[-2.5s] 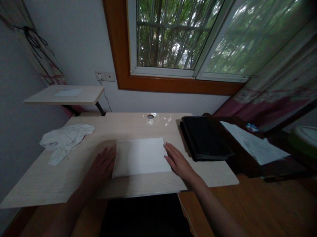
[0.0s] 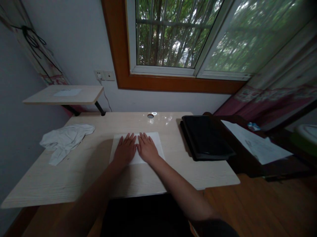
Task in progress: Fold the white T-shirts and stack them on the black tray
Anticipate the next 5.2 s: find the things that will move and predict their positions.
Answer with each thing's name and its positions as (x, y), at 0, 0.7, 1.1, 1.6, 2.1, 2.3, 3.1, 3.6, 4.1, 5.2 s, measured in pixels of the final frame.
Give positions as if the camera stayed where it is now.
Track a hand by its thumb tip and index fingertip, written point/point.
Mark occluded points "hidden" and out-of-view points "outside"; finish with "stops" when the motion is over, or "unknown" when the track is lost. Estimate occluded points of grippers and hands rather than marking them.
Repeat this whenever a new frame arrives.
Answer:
left hand: (135, 146)/(137, 137) (120, 144)/(121, 136) (117, 143)/(115, 135) (115, 144)/(114, 137) (114, 143)/(112, 135) (113, 143)/(111, 135) (113, 143)/(110, 135) (113, 143)/(114, 139) (122, 149)/(127, 143) (148, 147)/(150, 137)
right hand: (137, 144)/(138, 136) (152, 147)/(153, 137) (157, 144)/(155, 137) (158, 146)/(156, 139) (159, 148)/(157, 141) (161, 147)/(159, 141) (163, 147)/(161, 142) (163, 149)/(160, 144) (162, 148)/(159, 146) (162, 148)/(158, 147)

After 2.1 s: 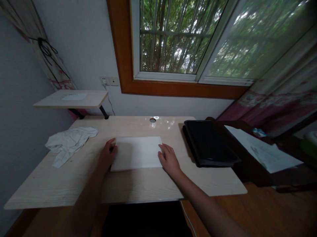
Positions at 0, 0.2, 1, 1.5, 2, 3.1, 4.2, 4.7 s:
left hand: (116, 146)/(114, 139) (116, 146)/(113, 139) (115, 146)/(113, 139) (115, 147)/(116, 142) (124, 153)/(129, 147) (150, 151)/(152, 142) (119, 146)/(123, 140) (119, 146)/(123, 140)
right hand: (161, 153)/(159, 145) (163, 152)/(161, 145) (165, 152)/(163, 146) (165, 153)/(162, 149) (164, 153)/(161, 150) (164, 153)/(160, 151) (127, 150)/(128, 140) (153, 148)/(154, 139)

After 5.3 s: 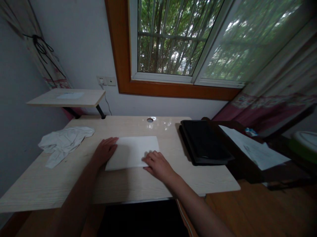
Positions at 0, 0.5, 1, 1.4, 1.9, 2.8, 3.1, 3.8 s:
folded white T-shirt: (134, 152) (142, 152) (143, 152) (142, 153) (143, 151) (148, 154) (149, 153) (149, 159)
left hand: (116, 145)/(118, 139) (114, 150)/(118, 149) (115, 148)/(118, 145) (118, 150)/(122, 147) (123, 152)/(126, 153) (130, 150)/(131, 142) (136, 143)/(130, 133) (138, 141)/(128, 130)
right hand: (145, 168)/(142, 160) (166, 145)/(161, 143) (168, 144)/(165, 141) (160, 154)/(157, 149) (161, 149)/(157, 145) (161, 151)/(157, 145) (163, 151)/(158, 146) (161, 151)/(160, 144)

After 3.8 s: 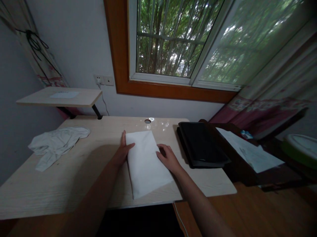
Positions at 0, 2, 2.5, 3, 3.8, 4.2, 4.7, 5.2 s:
folded white T-shirt: (146, 162) (203, 135) (203, 139) stops
left hand: (135, 143)/(125, 132) (133, 143)/(129, 130) (134, 144)/(130, 131) (133, 144)/(134, 134) (133, 144)/(136, 135) stops
right hand: (158, 153)/(157, 146) (206, 127)/(204, 131) (213, 139)/(212, 130) (217, 141)/(216, 136) (187, 124)/(186, 119) (190, 132)/(189, 126) (200, 157)/(197, 144) (181, 162)/(175, 155)

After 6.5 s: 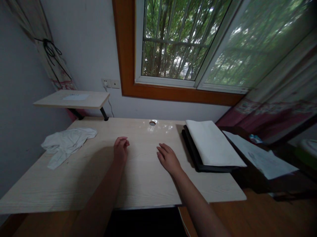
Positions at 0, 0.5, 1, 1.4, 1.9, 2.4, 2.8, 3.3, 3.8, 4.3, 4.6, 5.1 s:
crumpled white T-shirt: (66, 144) (66, 144) (76, 140) (83, 138) (144, 150) (160, 149) (158, 146) (161, 141) (149, 141) (139, 142) (138, 143) (142, 150)
left hand: (126, 140)/(126, 139) (110, 138)/(109, 135) unknown
right hand: (159, 153)/(156, 148) (160, 153)/(157, 149) (160, 154)/(156, 149) (160, 154)/(156, 149) (155, 162)/(150, 152) (174, 145)/(173, 143) (173, 143)/(169, 143) (181, 143)/(176, 141) (175, 146)/(180, 141) (163, 153)/(162, 148) (156, 157)/(155, 152) (170, 151)/(170, 156)

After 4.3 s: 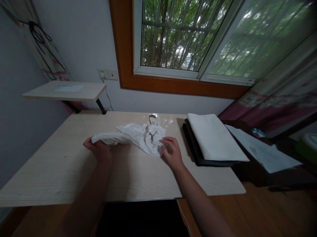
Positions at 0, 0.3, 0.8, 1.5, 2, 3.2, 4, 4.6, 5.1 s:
crumpled white T-shirt: (138, 136) (136, 137) (141, 144) (138, 148) (139, 144) (133, 145) (134, 142) (132, 150) (134, 145)
left hand: (97, 138)/(94, 139) (95, 140)/(90, 140) (85, 144)/(81, 145) (127, 141)/(130, 135) (120, 139)/(123, 137) (108, 136)/(108, 134) unknown
right hand: (163, 147)/(162, 142) (156, 151)/(154, 146) (170, 145)/(170, 151) (163, 146)/(162, 138) (182, 142)/(185, 139) (153, 153)/(153, 140) (170, 149)/(172, 145) (160, 152)/(152, 154) (160, 146)/(157, 145)

